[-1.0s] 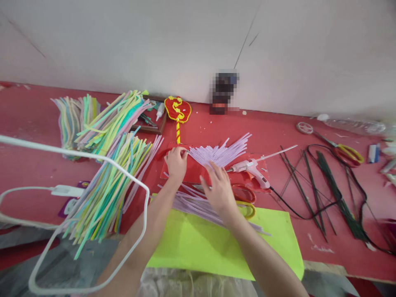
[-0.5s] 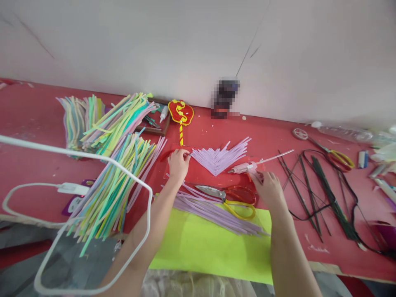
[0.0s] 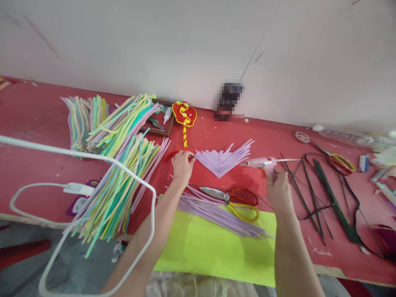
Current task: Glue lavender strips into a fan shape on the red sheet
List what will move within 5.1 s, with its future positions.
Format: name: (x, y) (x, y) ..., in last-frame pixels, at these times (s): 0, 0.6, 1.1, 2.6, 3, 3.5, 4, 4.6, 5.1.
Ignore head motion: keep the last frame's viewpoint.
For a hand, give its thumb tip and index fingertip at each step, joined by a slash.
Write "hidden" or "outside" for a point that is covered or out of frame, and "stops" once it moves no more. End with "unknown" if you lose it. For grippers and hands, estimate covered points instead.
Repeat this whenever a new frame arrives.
pink hot glue gun: (266, 165) (224, 149) (221, 152) stops
right hand: (265, 172)/(269, 171) (222, 157)/(228, 154) (219, 163)/(225, 157) (219, 166)/(221, 158) (220, 166)/(222, 159) (221, 166)/(224, 160) (223, 167)/(225, 160) stops

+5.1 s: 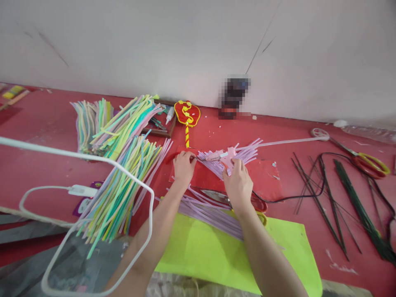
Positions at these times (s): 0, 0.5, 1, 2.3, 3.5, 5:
right hand: (228, 171)/(230, 163) (229, 171)/(231, 162) (228, 168)/(233, 161) (227, 166)/(235, 160) (207, 171)/(203, 166) (208, 171)/(203, 166)

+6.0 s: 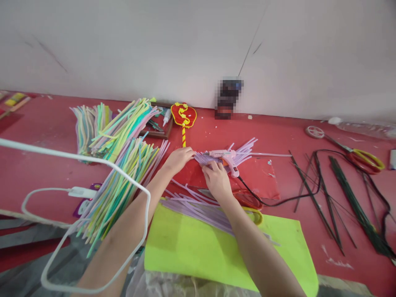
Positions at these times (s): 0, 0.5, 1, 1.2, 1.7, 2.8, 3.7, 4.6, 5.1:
left hand: (194, 158)/(196, 156) (194, 157)/(195, 158) (198, 141)/(202, 145) (199, 148)/(203, 150) (192, 157)/(192, 156) stops

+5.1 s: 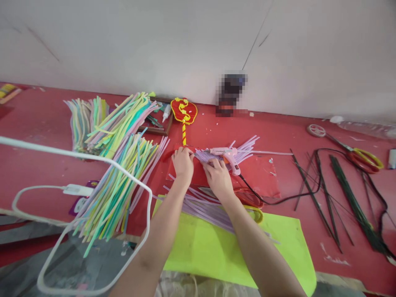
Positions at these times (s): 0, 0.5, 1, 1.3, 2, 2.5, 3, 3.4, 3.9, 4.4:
pink hot glue gun: (230, 154) (230, 154) (230, 154) (230, 154) (230, 154) (230, 154) (230, 154) (230, 154) (228, 154) (249, 143)
left hand: (192, 155)/(192, 155) (192, 155)/(192, 155) (192, 155)/(192, 154) (192, 155)/(193, 156) (194, 157)/(194, 156) (194, 157)/(194, 156) (195, 158)/(194, 156) (195, 157)/(194, 155) (188, 149)/(190, 144) (191, 152)/(194, 149)
right hand: (206, 167)/(200, 163) (205, 168)/(201, 165) (206, 168)/(200, 164) (206, 167)/(201, 164) (205, 167)/(200, 164) (206, 168)/(201, 164) (206, 168)/(201, 166) (205, 168)/(200, 166) (229, 162)/(235, 164) (248, 157)/(252, 160)

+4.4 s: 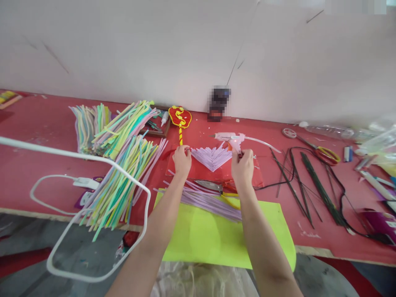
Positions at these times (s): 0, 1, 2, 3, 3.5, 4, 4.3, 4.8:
pink hot glue gun: (235, 140) (260, 150) (257, 160) stops
single lavender pipe cleaner: hidden hidden hidden hidden hidden (207, 173) (219, 163) (215, 163)
left hand: (187, 151)/(190, 148) (189, 152)/(191, 149) (181, 149)/(185, 146) (189, 152)/(192, 148) (189, 150)/(193, 147) (181, 141)/(187, 141) (187, 142)/(194, 144) (221, 163)/(219, 166)
right hand: (234, 151)/(238, 154) (260, 159)/(262, 163) (272, 162)/(268, 164) (219, 176)/(217, 179) (205, 192)/(205, 193) (213, 178)/(215, 180) (221, 170)/(222, 173) (217, 170)/(213, 173)

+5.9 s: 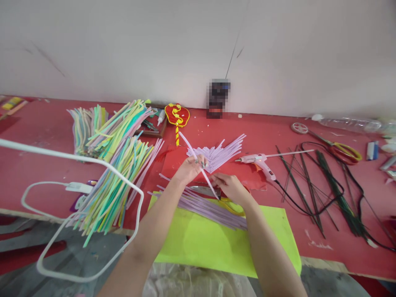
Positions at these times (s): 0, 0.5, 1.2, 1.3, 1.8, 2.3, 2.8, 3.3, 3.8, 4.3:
single lavender pipe cleaner: (200, 165) (218, 168) (220, 166) (220, 166) (222, 169) (224, 176) (225, 181) (222, 180) (221, 177) (223, 180)
left hand: (202, 158)/(200, 167) (202, 153)/(200, 156) (217, 167)/(214, 164) (219, 169)/(214, 167) (222, 171)/(217, 169) (224, 176)/(219, 175) (224, 180)/(220, 181) (222, 178)/(218, 175) (220, 175)/(217, 174) (223, 181)/(220, 179)
right hand: (213, 178)/(210, 184) (222, 172)/(216, 166) (229, 165)/(225, 169) (231, 164)/(227, 167) (242, 155)/(237, 162) (241, 155)/(235, 163) (237, 157)/(232, 165) stops

